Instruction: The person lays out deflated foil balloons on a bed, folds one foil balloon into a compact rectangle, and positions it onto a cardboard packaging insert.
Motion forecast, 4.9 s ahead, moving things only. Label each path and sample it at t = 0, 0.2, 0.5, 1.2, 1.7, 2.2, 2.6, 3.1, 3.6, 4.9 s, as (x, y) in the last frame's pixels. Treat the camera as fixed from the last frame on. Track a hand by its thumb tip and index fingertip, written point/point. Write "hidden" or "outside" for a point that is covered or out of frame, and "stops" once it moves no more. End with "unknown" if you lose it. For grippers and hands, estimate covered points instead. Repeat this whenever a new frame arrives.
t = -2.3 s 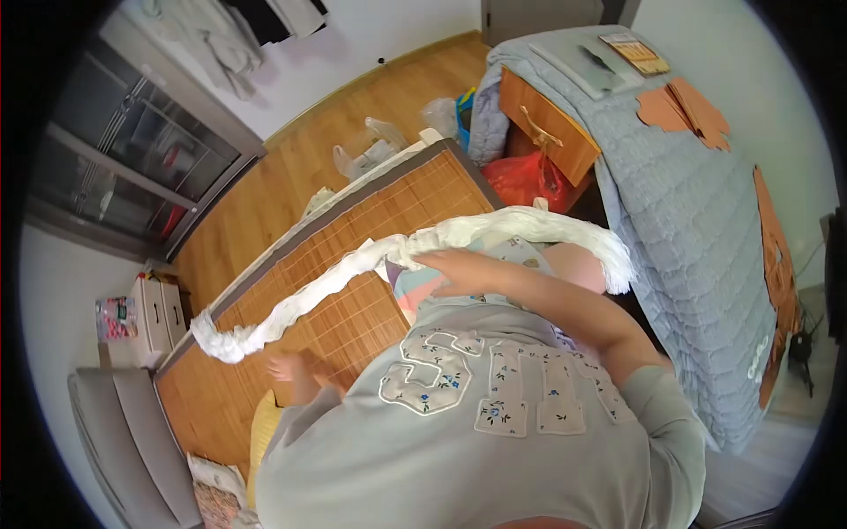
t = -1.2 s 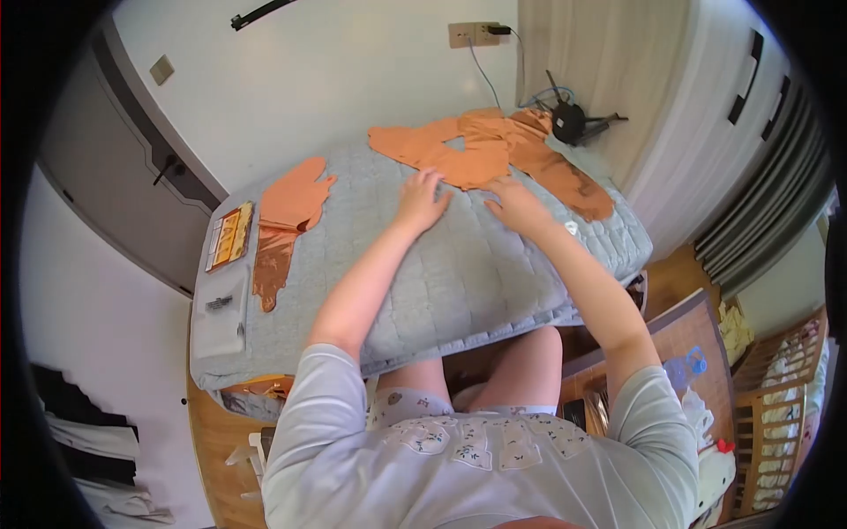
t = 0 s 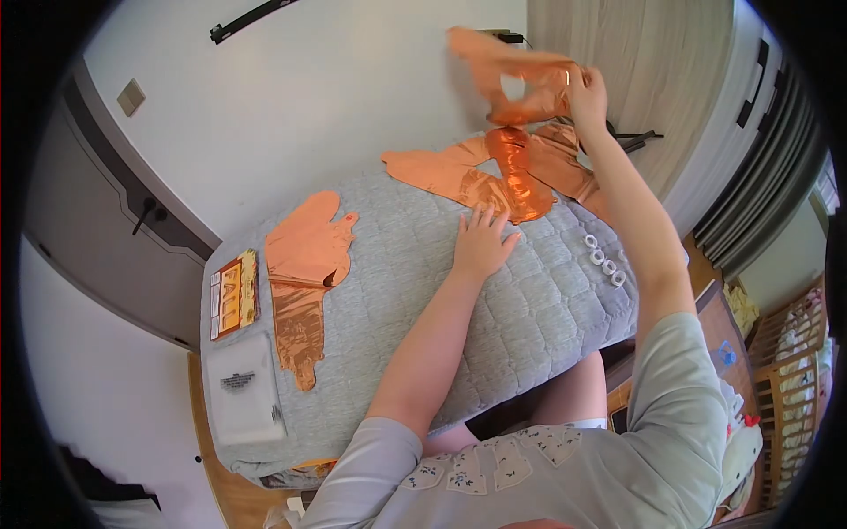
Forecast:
copper foil letter A balloon: (519, 79) (551, 83) (622, 320) (539, 423) (415, 385) (318, 419) (318, 419) (318, 419) (413, 348) (407, 317)
copper foil letter F balloon: (308, 245) (308, 245) (308, 245) (308, 245) (308, 245) (303, 246) (301, 235) (339, 123) (454, 255) (439, 285)
left hand: (517, 240)/(503, 209) (511, 204)/(470, 166) (569, 462)/(643, 333) (478, 350)/(472, 334) (367, 316)/(358, 305) (317, 338)/(290, 326) (321, 339)/(295, 330) (321, 339)/(293, 329) (400, 311)/(382, 275) (393, 336)/(376, 286)
right hand: (577, 71)/(573, 76) (556, 140)/(548, 122) (661, 426)/(662, 403) (519, 217)/(526, 208) (456, 325)/(455, 285) (321, 288)/(331, 267) (310, 228)/(309, 221) (373, 139)/(369, 138) (487, 284)/(479, 257) (455, 320)/(456, 279)

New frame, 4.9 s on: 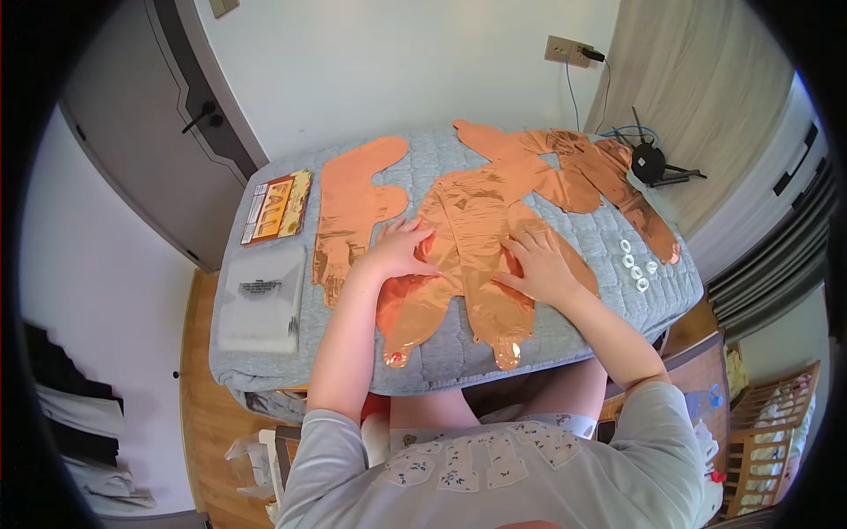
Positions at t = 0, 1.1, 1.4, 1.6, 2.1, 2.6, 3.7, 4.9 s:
copper foil letter A balloon: (443, 271) (452, 243) stops
copper foil letter F balloon: (487, 245) (502, 228) stops
left hand: (435, 277)/(429, 229) (448, 245)/(448, 215) (429, 219)/(428, 194) (443, 204)/(447, 185) (647, 253)/(648, 244) (660, 241)/(658, 235) (658, 242)/(652, 237) (660, 244)/(658, 231)
right hand: (498, 276)/(507, 240) (614, 273)/(617, 262) (672, 258)/(669, 245) (667, 268)/(664, 256) (665, 251)/(665, 250) (664, 250)/(664, 246) (672, 247)/(672, 243) (673, 245)/(672, 244)

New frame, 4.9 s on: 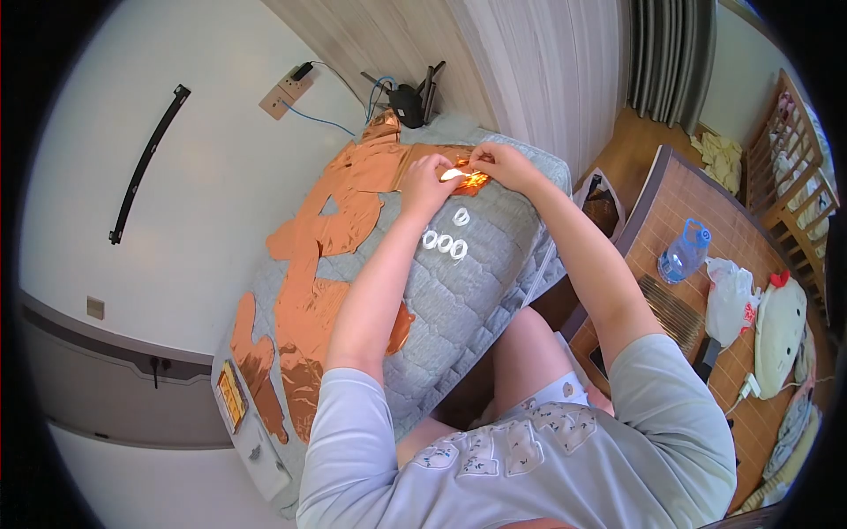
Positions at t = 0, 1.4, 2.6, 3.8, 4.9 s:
copper foil letter A balloon: (307, 335) (307, 335) (307, 335) (332, 356) (327, 354)
copper foil letter L balloon: (426, 159) (216, 155) (279, 394) (275, 395) (263, 400)
left hand: (460, 179)/(445, 170) (366, 165)/(317, 163) (302, 349)/(285, 331) (296, 345)/(285, 326) (316, 353)/(295, 325)
right hand: (473, 165)/(474, 163) (266, 30)/(247, 31) (346, 401)/(337, 394) (337, 317)/(330, 311) (346, 313)/(333, 312)

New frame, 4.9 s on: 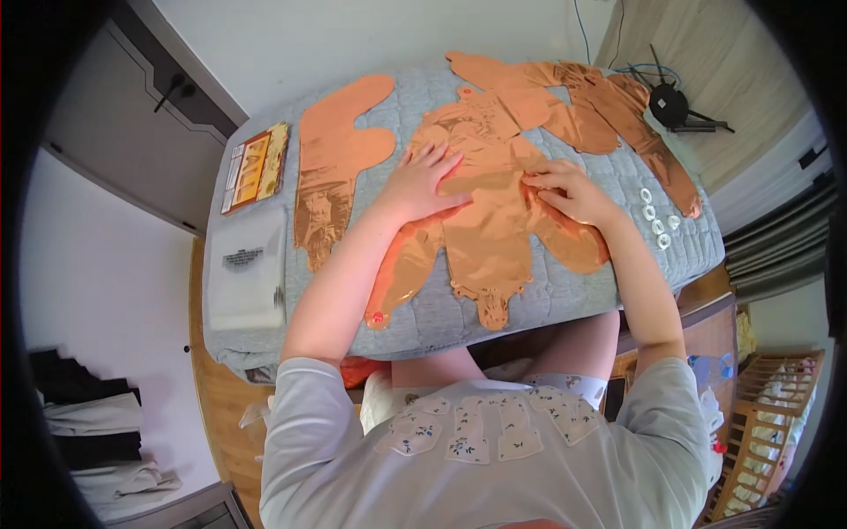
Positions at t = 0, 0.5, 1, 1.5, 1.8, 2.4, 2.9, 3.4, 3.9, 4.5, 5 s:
copper foil letter A balloon: (476, 212) (483, 199) (484, 192) (484, 192) (482, 194) (475, 191) (478, 200) (480, 209) (463, 215) (464, 215) (465, 205)
copper foil letter F balloon: (500, 126) (500, 126) (513, 109) (506, 111) (500, 110) (473, 120) (458, 120) (458, 120) (458, 120) hidden hidden
copper foil letter L balloon: (484, 218) (487, 214) (483, 263) stops
left hand: (468, 201)/(457, 153) (469, 201)/(456, 149) (467, 199)/(456, 150) (466, 199)/(456, 150) (467, 200)/(456, 150) (469, 203)/(456, 150) (469, 202)/(455, 150) (465, 202)/(457, 149) (461, 202)/(459, 151) (456, 200)/(458, 151) (456, 170)/(445, 133)
right hand: (545, 196)/(530, 182) (541, 179)/(533, 174) (519, 90)/(539, 83) (507, 95)/(535, 70) (507, 104)/(537, 74) (466, 90)/(479, 76) (561, 184)/(583, 183) (520, 161)/(507, 160) (490, 165)/(488, 135) (472, 184)/(478, 139) (477, 187)/(479, 139)

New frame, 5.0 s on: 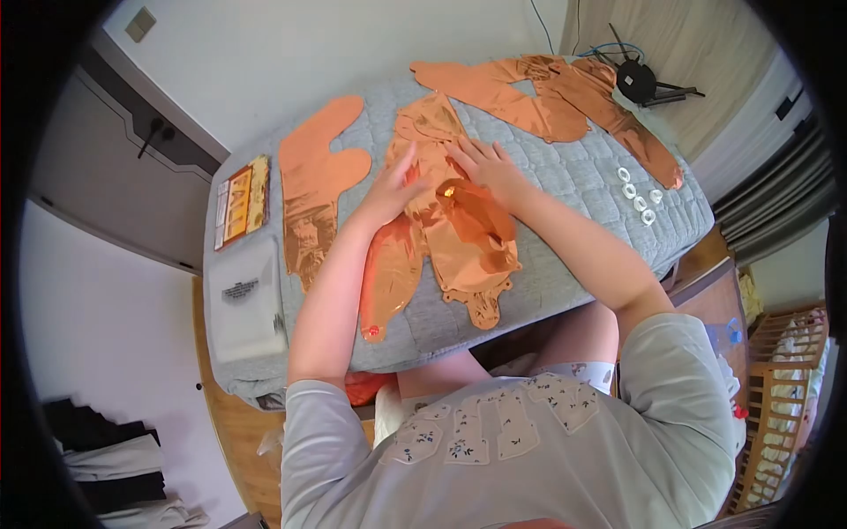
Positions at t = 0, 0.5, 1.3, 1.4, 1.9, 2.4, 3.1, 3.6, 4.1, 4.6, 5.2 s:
left hand: (430, 179)/(416, 144) (458, 127)/(455, 114) (465, 134)/(451, 110) (464, 136)/(450, 113) (471, 102)/(465, 102) (489, 219)/(490, 208) (505, 253)/(508, 237) (414, 291)/(414, 263) (446, 254)/(432, 232) (466, 229)/(443, 190) (431, 251)/(444, 252)

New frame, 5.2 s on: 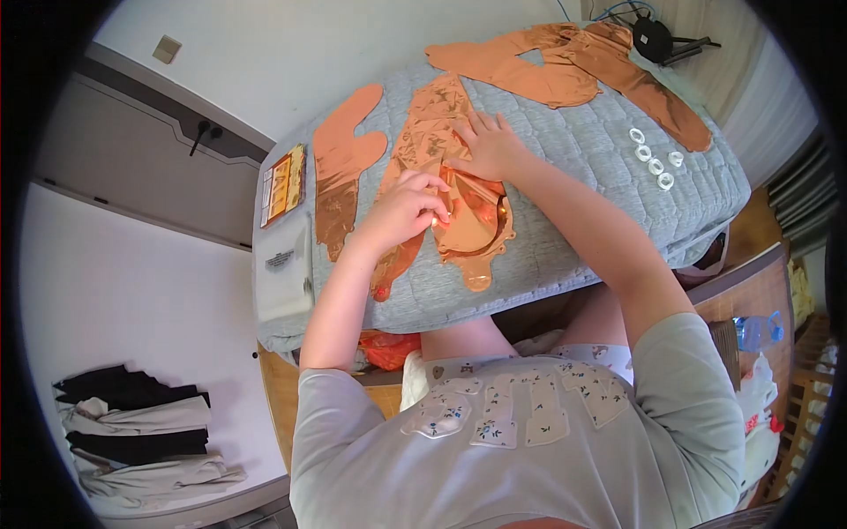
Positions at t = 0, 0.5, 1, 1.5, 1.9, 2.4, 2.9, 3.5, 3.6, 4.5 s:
copper foil letter A balloon: (439, 172) (438, 178) (435, 177) (427, 173) (428, 167) (435, 175) (425, 187) (448, 175) (450, 168) (470, 172)
left hand: (429, 218)/(441, 218) (425, 208)/(430, 209) (450, 217)/(471, 195) (464, 233)/(449, 187) (461, 234)/(444, 157) (460, 237)/(444, 156) (376, 257)/(340, 249) (416, 186)/(425, 181) (463, 184)/(469, 178) (443, 168)/(431, 138)
right hand: (448, 163)/(456, 119) (447, 161)/(455, 120) (446, 161)/(455, 119) (447, 159)/(455, 119) (449, 159)/(456, 119) (448, 174)/(456, 119) (446, 173)/(456, 119) (449, 172)/(455, 118) (459, 167)/(456, 118) (467, 143)/(468, 116)

